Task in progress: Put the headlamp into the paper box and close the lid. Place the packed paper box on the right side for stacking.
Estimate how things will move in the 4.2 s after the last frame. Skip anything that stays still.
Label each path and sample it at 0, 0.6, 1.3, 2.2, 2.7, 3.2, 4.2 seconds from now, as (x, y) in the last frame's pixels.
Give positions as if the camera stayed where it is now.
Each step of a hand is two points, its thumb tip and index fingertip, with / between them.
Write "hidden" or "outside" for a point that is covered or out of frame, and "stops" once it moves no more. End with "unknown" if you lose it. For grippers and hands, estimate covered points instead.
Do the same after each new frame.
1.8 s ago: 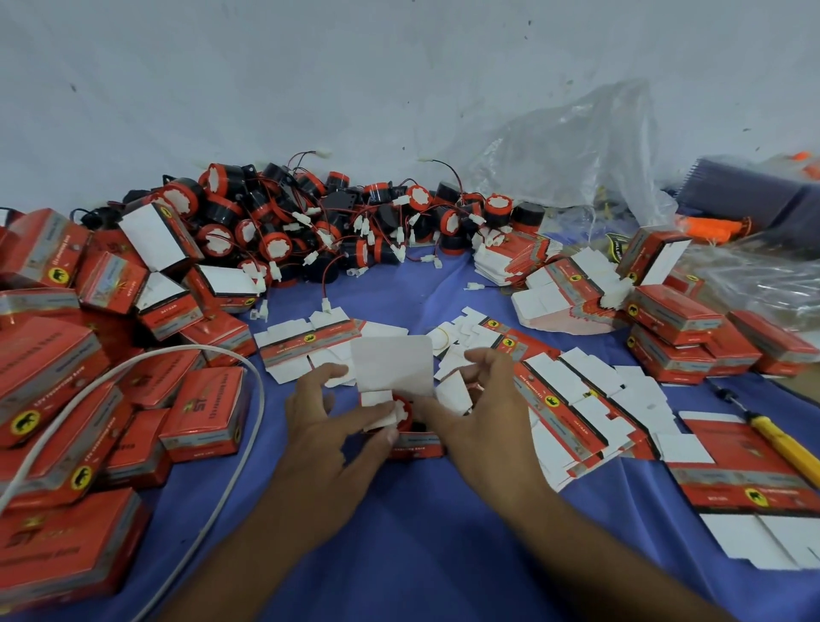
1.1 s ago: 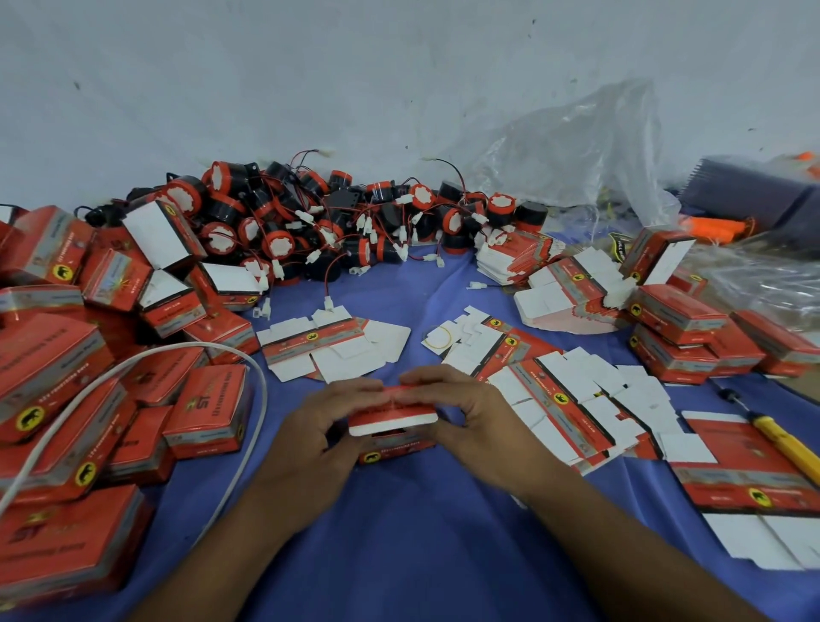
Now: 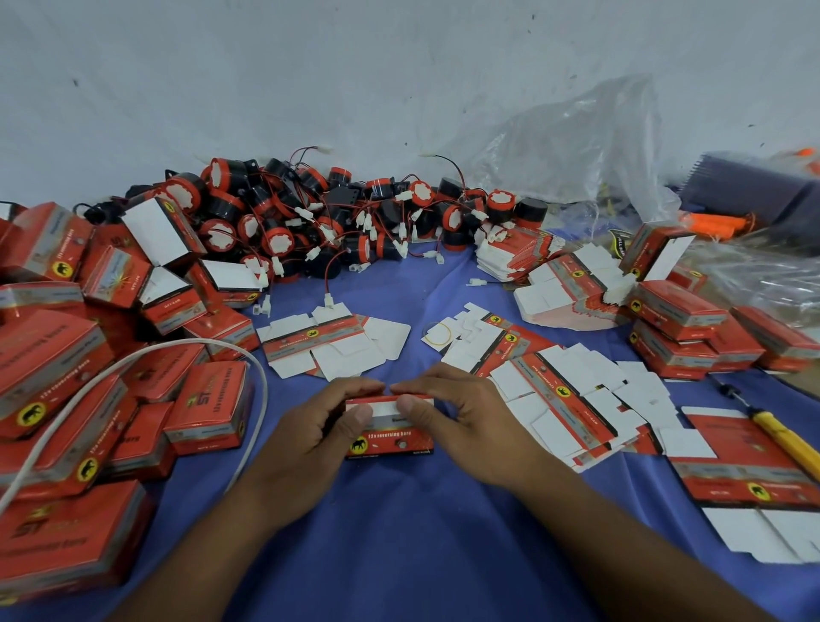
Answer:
red paper box: (389, 426) (391, 427) (387, 434) (389, 428) (394, 422) (398, 420) (777, 238)
left hand: (365, 409)/(384, 388) (375, 427)/(388, 385) (370, 411)/(393, 393) (389, 448)/(403, 417) (382, 444)/(396, 396) (382, 442)/(387, 393) (370, 417)/(384, 402)
right hand: (405, 392)/(389, 382) (403, 390)/(390, 386) (403, 404)/(390, 388) (403, 436)/(377, 391) (417, 431)/(387, 401) (414, 424)/(398, 415) (761, 284)/(780, 232)

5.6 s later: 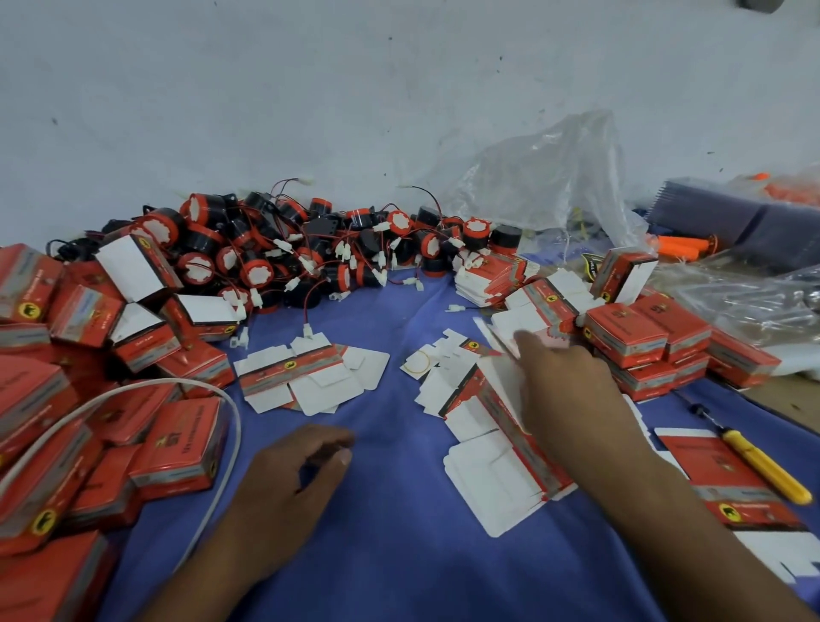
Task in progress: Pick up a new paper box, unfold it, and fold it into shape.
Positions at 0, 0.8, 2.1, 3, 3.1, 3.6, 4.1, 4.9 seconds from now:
red paper box: (523, 385) (342, 427) (364, 466) (383, 490) (386, 496) (397, 515) (377, 488) (386, 491)
left hand: (345, 453)/(359, 437) (336, 442)/(345, 401) (309, 418)/(367, 413) (370, 457)/(378, 457) (385, 473)/(387, 460) (434, 522)/(424, 455) (391, 487)/(370, 403) (410, 508)/(399, 431)
right hand: (525, 375)/(509, 333) (397, 455)/(364, 418) (397, 432)/(365, 413) (395, 410)/(364, 384) (405, 410)/(372, 382) (408, 413)/(396, 414) (366, 461)/(360, 456) (376, 454)/(376, 405)

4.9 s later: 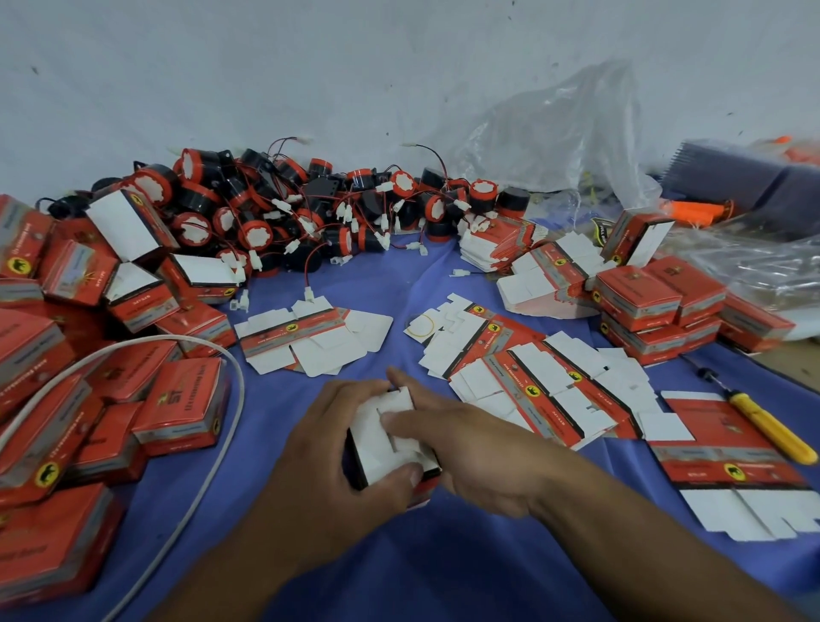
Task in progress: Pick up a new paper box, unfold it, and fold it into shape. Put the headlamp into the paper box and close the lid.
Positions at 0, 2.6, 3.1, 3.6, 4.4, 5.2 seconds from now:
red paper box: (392, 445) hidden hidden (400, 438) (377, 445) (388, 428)
red and black headlamp: hidden hidden hidden hidden (385, 353) (528, 255)
tangled bunch of red and black headlamps: (355, 219) hidden hidden (319, 293) (328, 324) (328, 324)

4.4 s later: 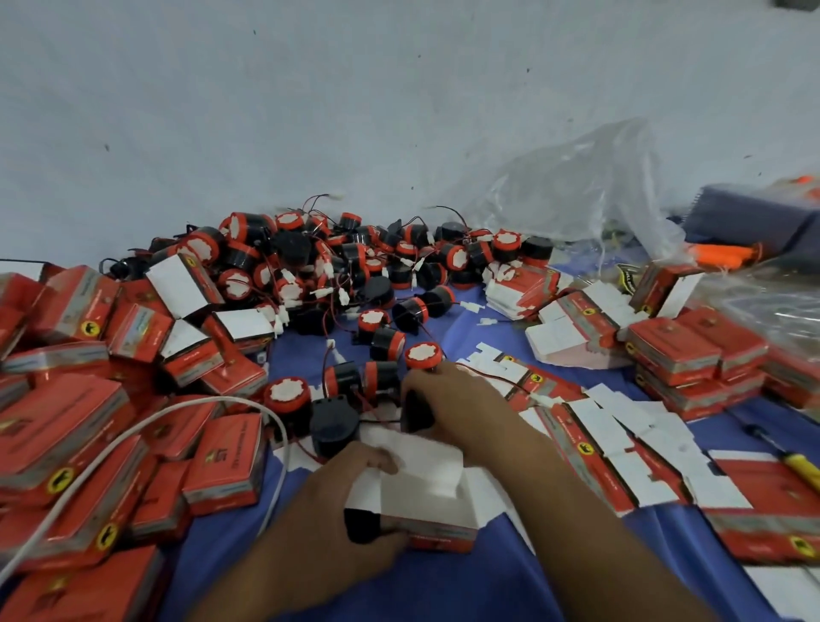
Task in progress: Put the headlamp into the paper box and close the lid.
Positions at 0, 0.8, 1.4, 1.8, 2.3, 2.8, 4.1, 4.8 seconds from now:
red paper box: (416, 507) (430, 491) (418, 494) (426, 486) stops
red and black headlamp: (420, 408) (570, 329) (429, 457) (425, 486) (413, 485) (409, 481) stops
left hand: (405, 531)/(398, 459) (427, 547)/(395, 414) (427, 523)/(416, 426) (428, 518)/(429, 452) (423, 515)/(416, 468) (426, 512)/(405, 470) (429, 514)/(412, 468) (422, 512)/(413, 455)
right hand: (417, 436)/(406, 389) (545, 349)/(610, 290) (391, 491)/(436, 448) (401, 463)/(406, 475) (498, 410)/(486, 412) (506, 414)/(480, 389) (479, 451)/(432, 430) (443, 461)/(437, 450)

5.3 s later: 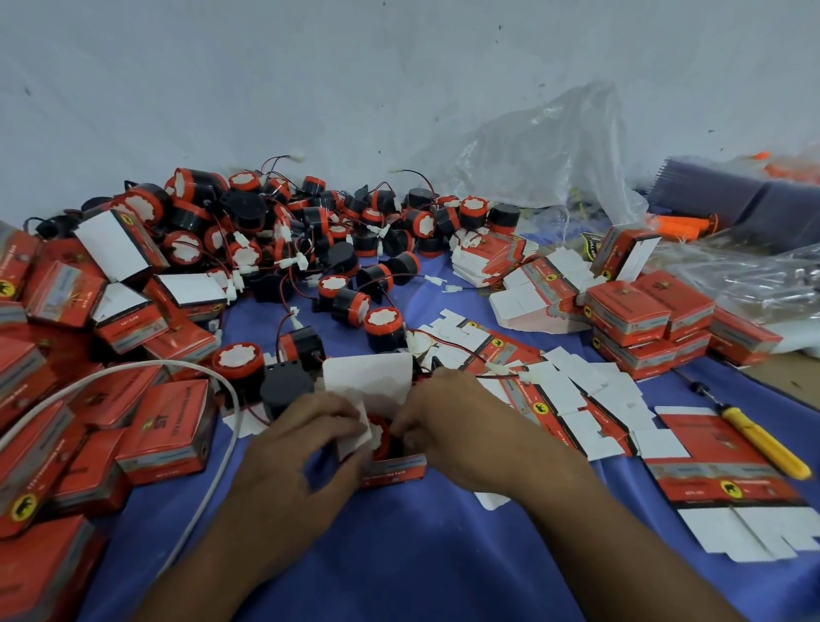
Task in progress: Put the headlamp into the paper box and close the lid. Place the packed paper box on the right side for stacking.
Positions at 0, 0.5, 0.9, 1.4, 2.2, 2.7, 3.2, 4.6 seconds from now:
red paper box: (379, 446) (368, 449) (368, 447) (378, 447) (380, 449) (388, 449) (405, 415) hidden
red paper box: (541, 415) (541, 415) (541, 415) (541, 415) (541, 415) (541, 415) (541, 415) (606, 282)
left hand: (375, 448)/(371, 425) (354, 438)/(355, 430) (354, 439)/(309, 352) (360, 464)/(356, 430) (362, 456)/(367, 417) (376, 471)/(392, 429) (357, 453)/(358, 386) (344, 439)/(349, 390)
right hand: (407, 426)/(386, 437) (412, 402)/(421, 356) (369, 424)/(381, 358) (392, 447)/(378, 403) (396, 444)/(371, 412) (387, 463)/(366, 410) (402, 438)/(405, 380) (635, 258)/(637, 241)

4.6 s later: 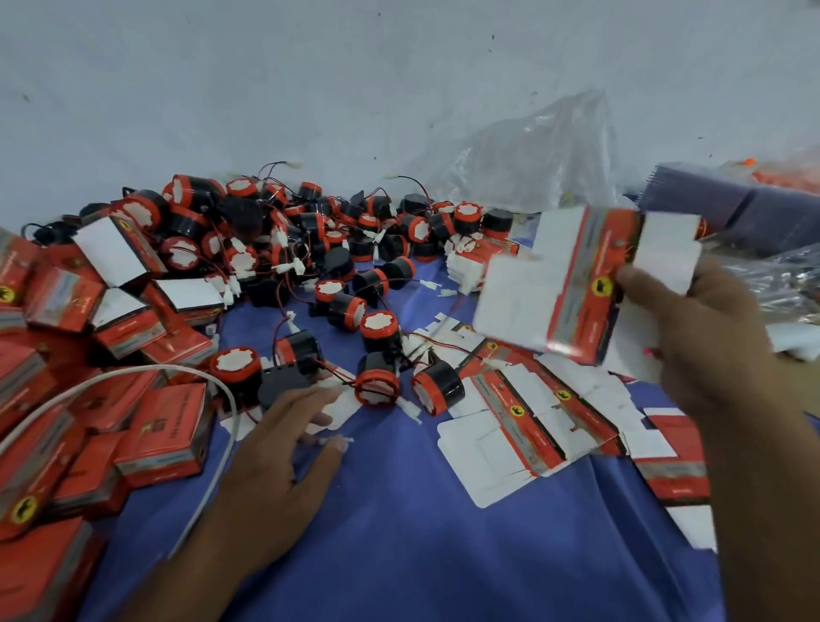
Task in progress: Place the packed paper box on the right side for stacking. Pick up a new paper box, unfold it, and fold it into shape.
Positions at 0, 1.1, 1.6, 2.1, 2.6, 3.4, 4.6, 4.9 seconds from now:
red paper box: (593, 286) (366, 432) (367, 424) (344, 435) (346, 449) (353, 437) (376, 409) (363, 415)
left hand: (340, 441)/(345, 393) (350, 465)/(345, 372) (365, 456)/(361, 381) (335, 476)/(347, 377) (345, 447)/(339, 378) (325, 468)/(350, 382) (351, 433)/(354, 374) (336, 413)/(352, 373)
right hand: (620, 263)/(622, 247) (361, 530)/(358, 385) (339, 527)/(359, 380) (357, 498)/(350, 396) (341, 532)/(333, 397) (340, 468)/(353, 373) (375, 390)/(387, 347) (366, 414)/(375, 357)

